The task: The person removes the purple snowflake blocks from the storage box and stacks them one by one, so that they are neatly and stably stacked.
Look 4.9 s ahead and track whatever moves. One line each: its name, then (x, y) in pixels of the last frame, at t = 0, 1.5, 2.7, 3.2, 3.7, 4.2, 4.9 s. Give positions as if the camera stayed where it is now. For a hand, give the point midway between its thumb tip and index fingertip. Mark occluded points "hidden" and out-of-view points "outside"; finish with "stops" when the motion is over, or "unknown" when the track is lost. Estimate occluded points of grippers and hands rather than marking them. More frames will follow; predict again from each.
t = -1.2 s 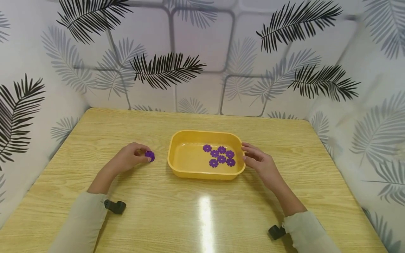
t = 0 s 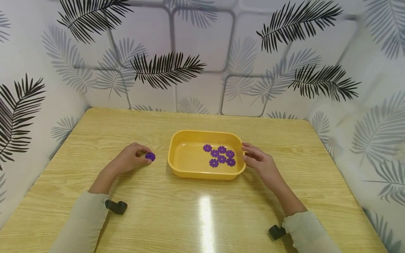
left hand: (156, 155) (157, 155) (186, 140) (203, 139) (211, 146) (210, 148) (209, 151)

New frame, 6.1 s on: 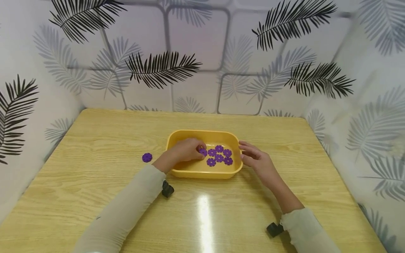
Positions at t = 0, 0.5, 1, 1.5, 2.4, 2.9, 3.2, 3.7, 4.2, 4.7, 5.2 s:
purple snowflake block: (203, 153) (203, 153) (204, 153) (204, 154) (204, 153) (203, 142) (191, 137) (167, 141) (151, 147) (146, 153) (146, 155)
left hand: (206, 152) (204, 152) (206, 152) (206, 153) (207, 153) (206, 143) (195, 138) (174, 142) (158, 147) (153, 152) (154, 154)

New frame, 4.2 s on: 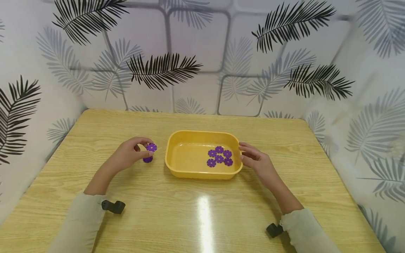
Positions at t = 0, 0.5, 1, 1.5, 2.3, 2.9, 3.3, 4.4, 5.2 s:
purple snowflake block: (151, 148) (147, 153) (147, 155) stops
left hand: (159, 147) (154, 152) (155, 154) (154, 154) (154, 155) (154, 155) (154, 155) (174, 137) (208, 146)

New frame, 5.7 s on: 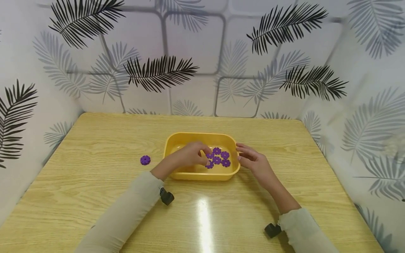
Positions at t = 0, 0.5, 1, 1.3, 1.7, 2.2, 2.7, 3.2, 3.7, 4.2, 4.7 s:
purple snowflake block: (209, 164) (210, 164) (209, 164) (209, 165) (209, 165) (209, 166) (209, 165) (208, 165) (208, 164) (209, 160) (208, 151)

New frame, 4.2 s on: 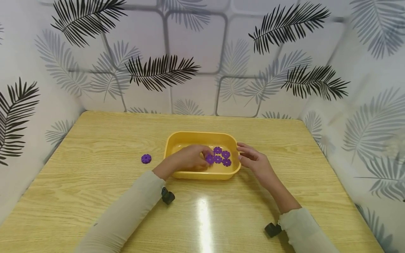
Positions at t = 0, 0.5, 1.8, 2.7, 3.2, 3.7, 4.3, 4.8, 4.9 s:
purple snowflake block: (209, 160) (208, 150) (164, 143) (144, 152) (145, 155) stops
left hand: (212, 158) (211, 150) (170, 143) (152, 151) (153, 154) stops

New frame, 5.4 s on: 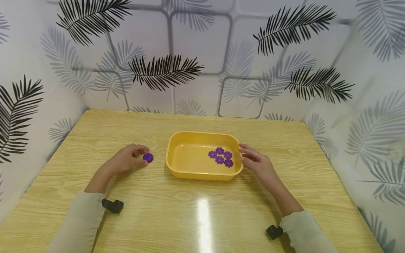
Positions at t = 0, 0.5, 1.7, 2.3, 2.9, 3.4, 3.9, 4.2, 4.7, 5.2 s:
purple snowflake block: (213, 155) (213, 155) (213, 155) (213, 155) (211, 157) (211, 157) (211, 156) (211, 156) (212, 155) (213, 145)
left hand: (154, 154) (163, 141) (216, 146) (214, 152) (213, 156) (213, 155) (214, 155) (214, 155) (214, 155) (215, 147)

